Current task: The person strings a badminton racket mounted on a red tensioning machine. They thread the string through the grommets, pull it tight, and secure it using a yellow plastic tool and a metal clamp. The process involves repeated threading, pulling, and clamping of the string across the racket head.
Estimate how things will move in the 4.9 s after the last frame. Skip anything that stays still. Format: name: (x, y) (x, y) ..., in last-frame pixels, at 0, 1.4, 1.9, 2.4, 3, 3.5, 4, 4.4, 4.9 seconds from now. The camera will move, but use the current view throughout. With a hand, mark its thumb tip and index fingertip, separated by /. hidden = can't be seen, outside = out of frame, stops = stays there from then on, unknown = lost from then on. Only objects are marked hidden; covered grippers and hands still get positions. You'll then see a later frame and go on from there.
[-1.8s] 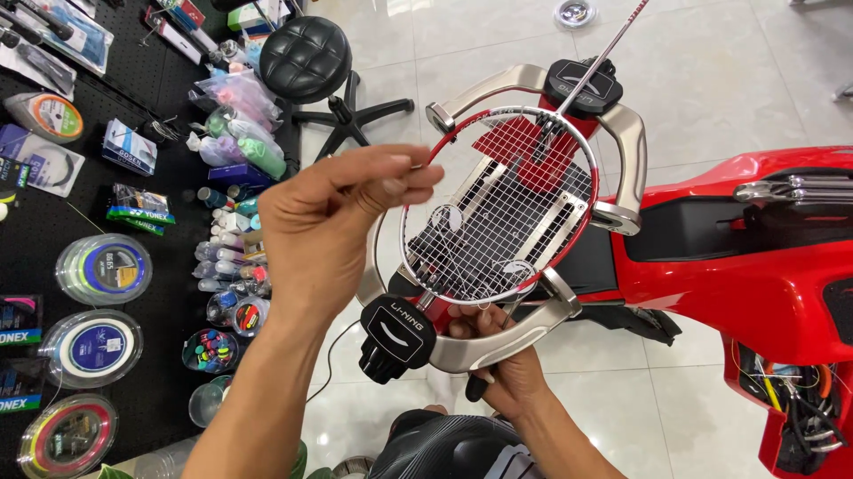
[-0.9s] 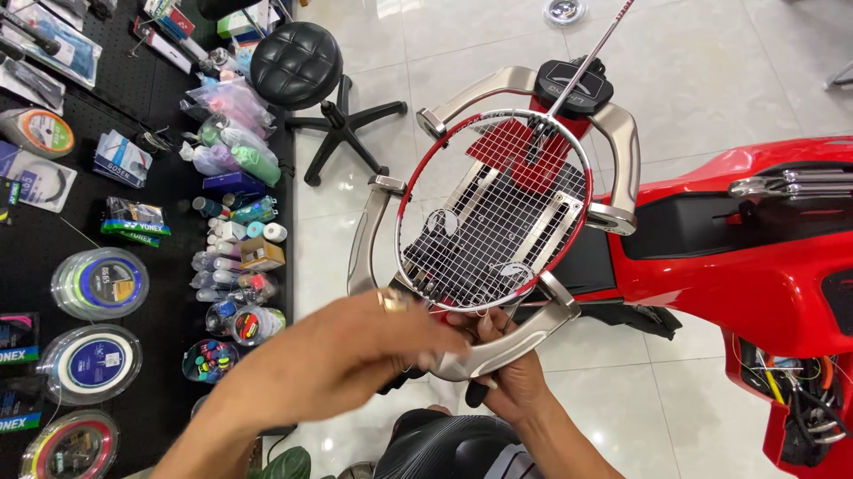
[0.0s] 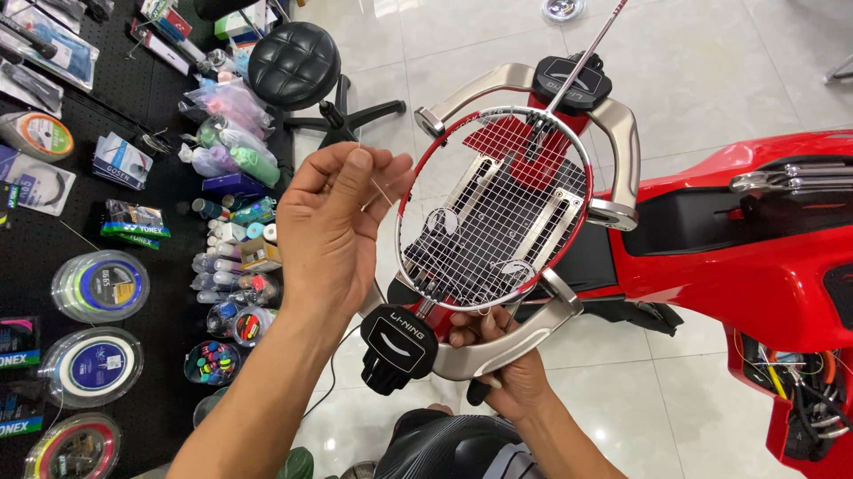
white racket string: (380, 189) (467, 312) (468, 311) (472, 306) (459, 291) (464, 301) (456, 308) (456, 318) (451, 316)
left hand: (356, 158)/(358, 153) (440, 317)/(450, 296) (446, 305)/(451, 306) (458, 309)/(473, 288) (460, 281)/(474, 270) (471, 293)/(484, 284) (464, 306)/(472, 294) (471, 306)/(483, 298) (454, 321)/(458, 311)
right hand: (494, 315)/(486, 309) (492, 319)/(488, 311) (481, 324)/(489, 310) (484, 318)/(496, 314) (515, 316)/(503, 303) (511, 311)/(504, 309) (517, 313)/(508, 300) (516, 316)/(512, 301) (503, 311)/(503, 302)

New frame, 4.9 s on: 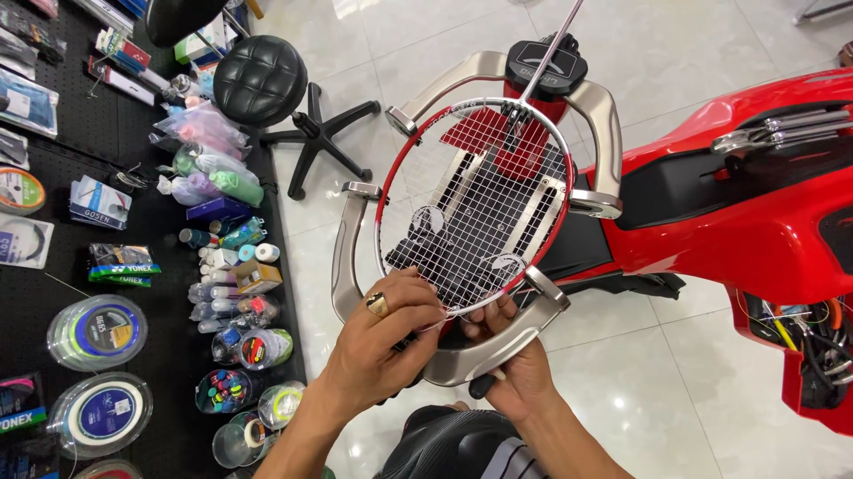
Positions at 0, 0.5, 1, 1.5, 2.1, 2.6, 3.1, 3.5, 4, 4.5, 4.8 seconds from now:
white racket string: (440, 322) (449, 305) (436, 312) (455, 301) (460, 308) (460, 311) (456, 309) (454, 311) (518, 393) (480, 376) (475, 387)
black-handled stringing awl: (481, 385) (486, 386) (490, 387) (495, 385) (496, 385) (503, 392) (571, 376) (540, 319) (615, 406) (597, 450) (582, 462)
left hand: (439, 330)/(441, 321) (433, 309)/(438, 296) (433, 322)/(439, 311) (447, 299)/(452, 289) (447, 313)/(449, 300) (440, 317)/(443, 308) (430, 306)/(431, 295) (430, 316)/(434, 304) (452, 308)/(472, 298) (425, 322)/(432, 307) (424, 334)/(427, 324)
right hand: (494, 309)/(493, 299) (498, 311)/(495, 302) (499, 312)/(497, 300) (504, 308)/(500, 296) (505, 308)/(501, 299) (511, 313)/(495, 298) (509, 363)/(500, 324) (482, 317)/(478, 321) (551, 418)/(530, 414) (540, 469)/(532, 467) (525, 471)/(516, 469)

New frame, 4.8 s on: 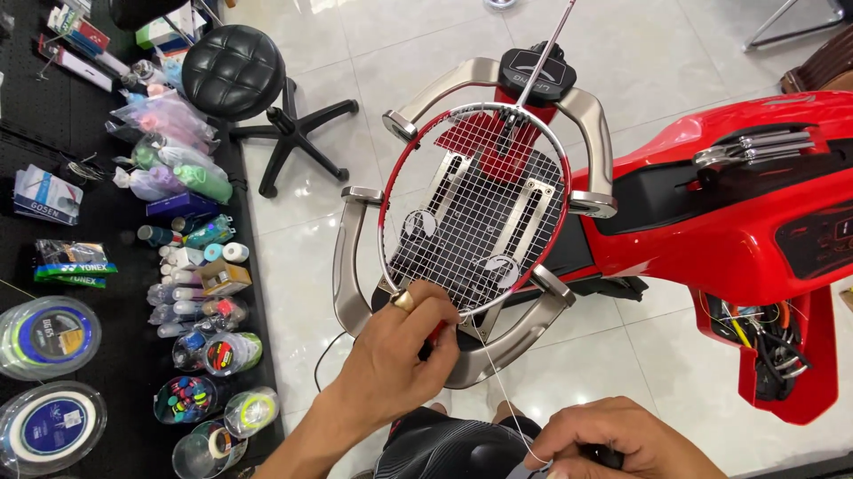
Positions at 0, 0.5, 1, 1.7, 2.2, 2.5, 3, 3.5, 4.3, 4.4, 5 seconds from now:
white racket string: (501, 386) (528, 358) (555, 348) (548, 331) (547, 331) (547, 332) (543, 331) (468, 383) (426, 328) (428, 320) (458, 300)
black-handled stringing awl: (606, 456) (636, 404) (642, 383) (634, 363) (629, 361) (621, 360) (606, 368) (537, 447) hidden hidden hidden
left hand: (448, 333)/(454, 324) (448, 316)/(454, 303) (444, 315)/(451, 307) (445, 318)/(452, 308) (445, 318)/(452, 308) (445, 316)/(452, 306) (443, 317)/(450, 311) (471, 419)/(477, 442) (435, 361)/(445, 346) (435, 347)/(446, 332) (446, 317)/(454, 300)
right hand: (551, 468)/(540, 466) (588, 413)/(565, 407) (606, 386)/(572, 365) (606, 358)/(572, 339) (616, 373)/(599, 369) (620, 367)/(603, 371) (592, 375)/(583, 379) (470, 448)/(495, 435) (478, 330)/(460, 313) (480, 321)/(467, 312) (479, 304)/(476, 303)

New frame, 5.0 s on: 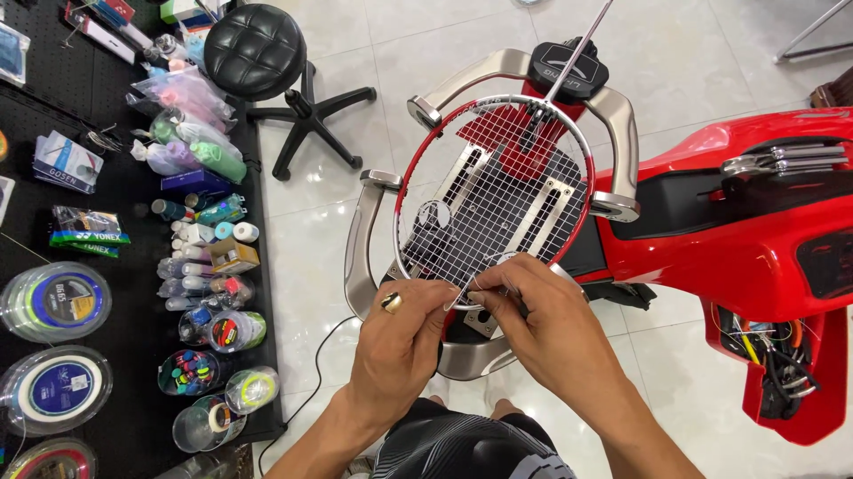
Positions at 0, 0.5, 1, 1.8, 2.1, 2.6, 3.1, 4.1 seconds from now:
white racket string: (460, 294) (442, 276) (442, 277) (464, 290) (477, 281) (471, 291) (480, 299) (475, 319)
black-handled stringing awl: hidden (527, 404) (473, 375) (483, 371) (486, 372) (480, 378) hidden hidden
left hand: (446, 309)/(455, 293) (459, 305)/(468, 295) (466, 303)/(474, 292) (466, 289)/(481, 271) (480, 285)/(494, 266) (487, 294)/(500, 275) (479, 306)/(497, 286) (475, 340)/(491, 320)
right hand: (481, 300)/(478, 298) (516, 357)/(506, 359) (492, 301)/(484, 294) (514, 302)/(497, 288) (515, 303)/(507, 292) (503, 301)/(500, 293) (491, 302)/(488, 294) (485, 313)/(485, 305)

